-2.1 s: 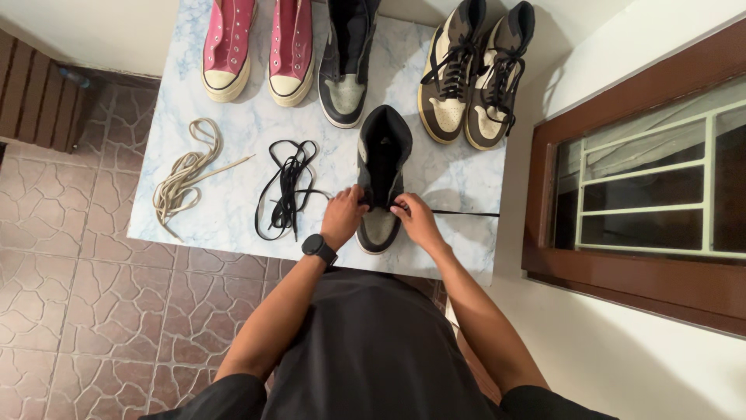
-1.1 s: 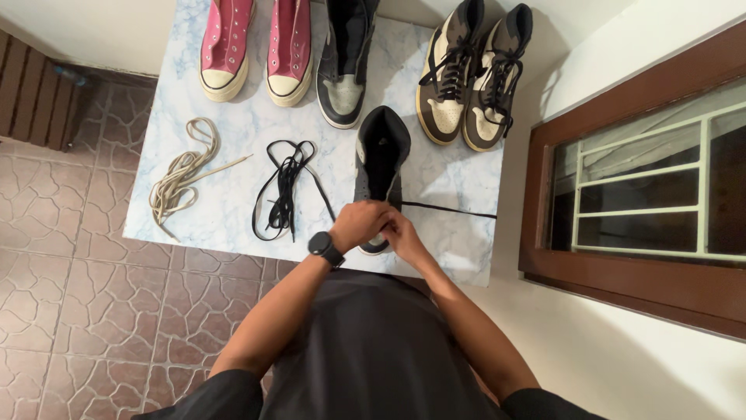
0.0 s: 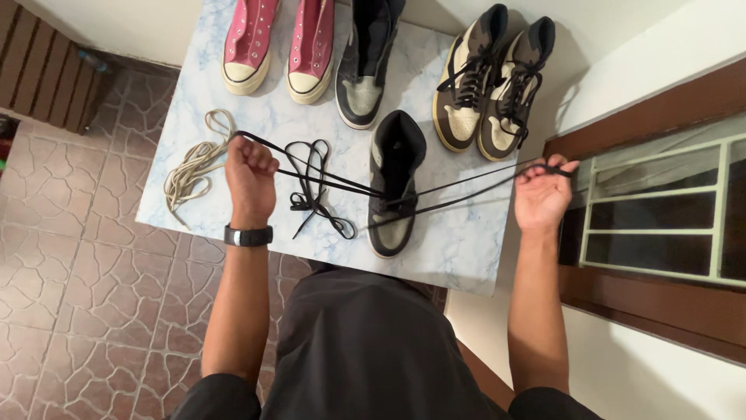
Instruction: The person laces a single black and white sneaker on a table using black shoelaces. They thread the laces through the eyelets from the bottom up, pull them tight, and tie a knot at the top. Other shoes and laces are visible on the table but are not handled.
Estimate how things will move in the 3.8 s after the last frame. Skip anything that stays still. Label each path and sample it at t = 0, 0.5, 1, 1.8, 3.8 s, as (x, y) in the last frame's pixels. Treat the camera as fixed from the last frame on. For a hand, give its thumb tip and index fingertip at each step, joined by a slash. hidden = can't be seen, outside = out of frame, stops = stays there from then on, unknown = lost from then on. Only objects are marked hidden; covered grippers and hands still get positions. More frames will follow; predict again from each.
black shoelace: (393, 199) (394, 203) (409, 196) (432, 201) (387, 205)
left hand: (240, 137)/(246, 154) (308, 153)/(309, 143) (368, 214)/(374, 195) (377, 217)/(382, 203) outside/(2, 207)
right hand: (581, 163)/(556, 165) (536, 179)/(526, 159) (471, 162)/(464, 162) outside/(731, 162) (430, 202)/(430, 199)

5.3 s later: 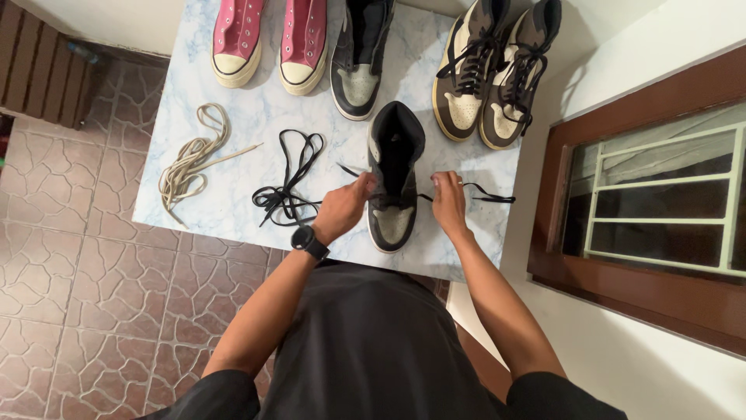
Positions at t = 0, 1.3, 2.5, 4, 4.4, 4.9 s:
left hand: (372, 189)/(371, 182) (373, 206)/(370, 196) (373, 201)/(374, 192) (262, 191)/(261, 182) (69, 213)/(81, 217) (370, 202)/(366, 200)
right hand: (437, 183)/(433, 179) (400, 188)/(402, 190) (390, 194)/(389, 192) (400, 199)/(396, 188) (426, 186)/(423, 173) (401, 196)/(395, 183)

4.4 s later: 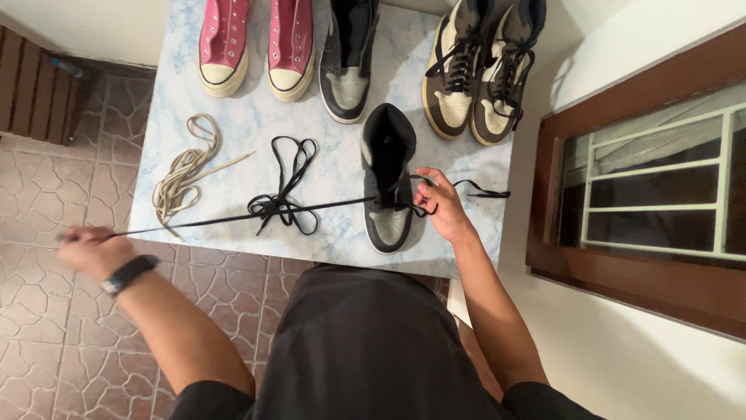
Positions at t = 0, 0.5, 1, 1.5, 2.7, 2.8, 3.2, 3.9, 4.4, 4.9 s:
black shoelace: (379, 202) (382, 205) (380, 207) (384, 208) (384, 205) (384, 205) (384, 202) (397, 198) (354, 222) (339, 227)
left hand: (62, 233)/(73, 236) (366, 205)/(361, 203) (324, 191)/(323, 186) (360, 201)/(355, 201) (330, 206)/(324, 189) (357, 204)/(352, 187) (357, 203)/(358, 199) (349, 191)/(351, 186) (293, 147)/(319, 145) (137, 144)/(139, 128)
right hand: (420, 187)/(417, 175) (395, 198)/(389, 186) (401, 189)/(393, 182) (404, 188)/(396, 182) (396, 211)/(401, 207) (400, 207)/(403, 206) (409, 192)/(410, 194) (516, 151)/(509, 147) (374, 252)/(374, 264) (401, 266)/(401, 275)

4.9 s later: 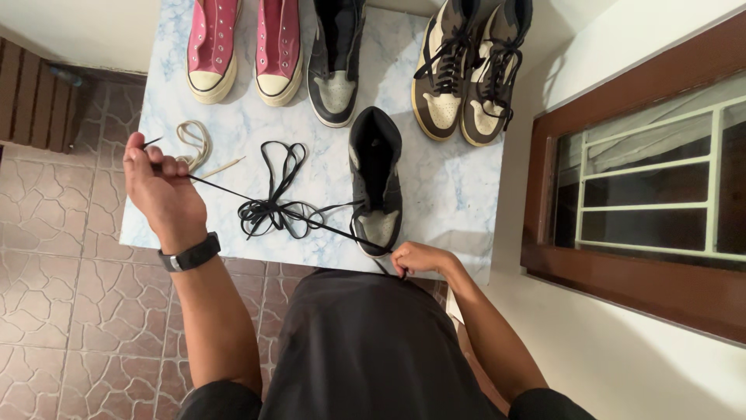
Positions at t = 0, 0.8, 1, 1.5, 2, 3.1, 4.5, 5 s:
black and grey high-top sneaker: (375, 180) (386, 177) (390, 175) (386, 176) (377, 175) (371, 179) stops
black shoelace: (338, 229) (381, 207) (384, 207) (384, 207) (380, 208) (380, 211) (374, 209) (374, 208)
left hand: (133, 151)/(135, 136) (376, 197)/(378, 188) (380, 202)/(380, 187) (384, 202)/(384, 194) (379, 197)/(382, 192) (376, 199)/(378, 181) (342, 216)/(336, 207) (354, 243)/(352, 242)
right hand: (402, 265)/(402, 274) (381, 203)/(397, 197) (383, 203)/(400, 195) (387, 203)/(398, 196) (385, 204)/(395, 195) (390, 204)/(391, 195) (394, 208)/(399, 198) (390, 242)/(392, 243)

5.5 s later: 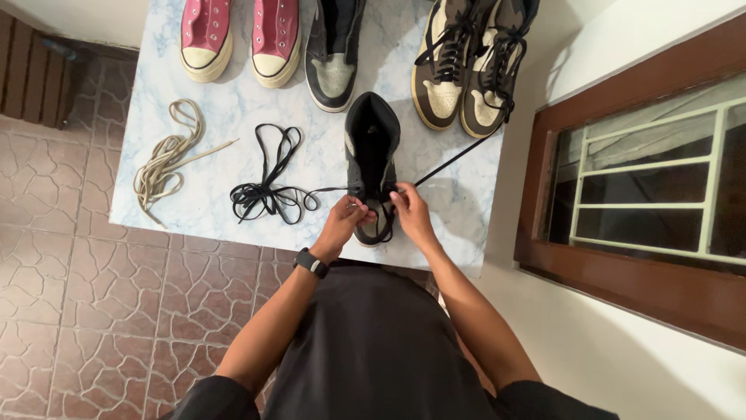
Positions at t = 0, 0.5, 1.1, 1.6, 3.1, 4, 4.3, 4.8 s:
black shoelace: (379, 199) (384, 188) (377, 195) (377, 193) (387, 206) (375, 198) (384, 208) (398, 210)
left hand: (364, 207)/(362, 208) (348, 199)/(341, 186) (349, 195)/(344, 195) (341, 191)/(337, 191) (382, 200)/(377, 204) (121, 143)/(148, 113) (353, 195)/(364, 193) (392, 243)/(382, 254)
right hand: (394, 195)/(397, 189) (455, 176)/(456, 177) (400, 193)/(402, 180) (413, 187)/(415, 186) (406, 212)/(402, 210) (552, 185)/(555, 181) (411, 214)/(397, 203) (496, 156)/(485, 158)

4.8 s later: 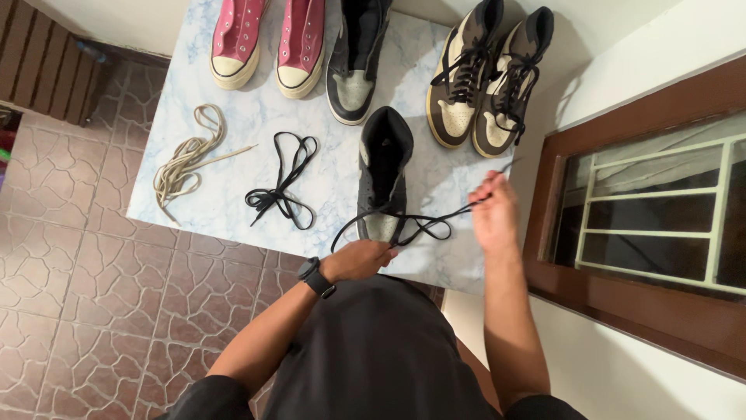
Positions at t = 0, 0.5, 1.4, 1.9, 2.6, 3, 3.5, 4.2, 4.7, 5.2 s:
black shoelace: (402, 220) (406, 229) (407, 244) (382, 209) (381, 203) (382, 203) (381, 204) (374, 205) (384, 206) (389, 200)
left hand: (395, 253)/(383, 262) (378, 247)/(379, 235) (375, 199)/(374, 189) (334, 189)/(333, 189) (291, 177)/(290, 171) (315, 186)/(313, 190) (289, 208)/(288, 203) (356, 193)/(358, 191) (355, 194)/(361, 192) (336, 203)/(343, 200)
right hand: (501, 174)/(491, 176) (447, 187)/(443, 183) (389, 191)/(387, 189) (393, 201)/(390, 184) (403, 205)/(396, 197) (400, 214)/(394, 206) (401, 217)/(398, 211) (383, 207)/(387, 203) (406, 195)/(415, 194) (481, 179)/(480, 173)

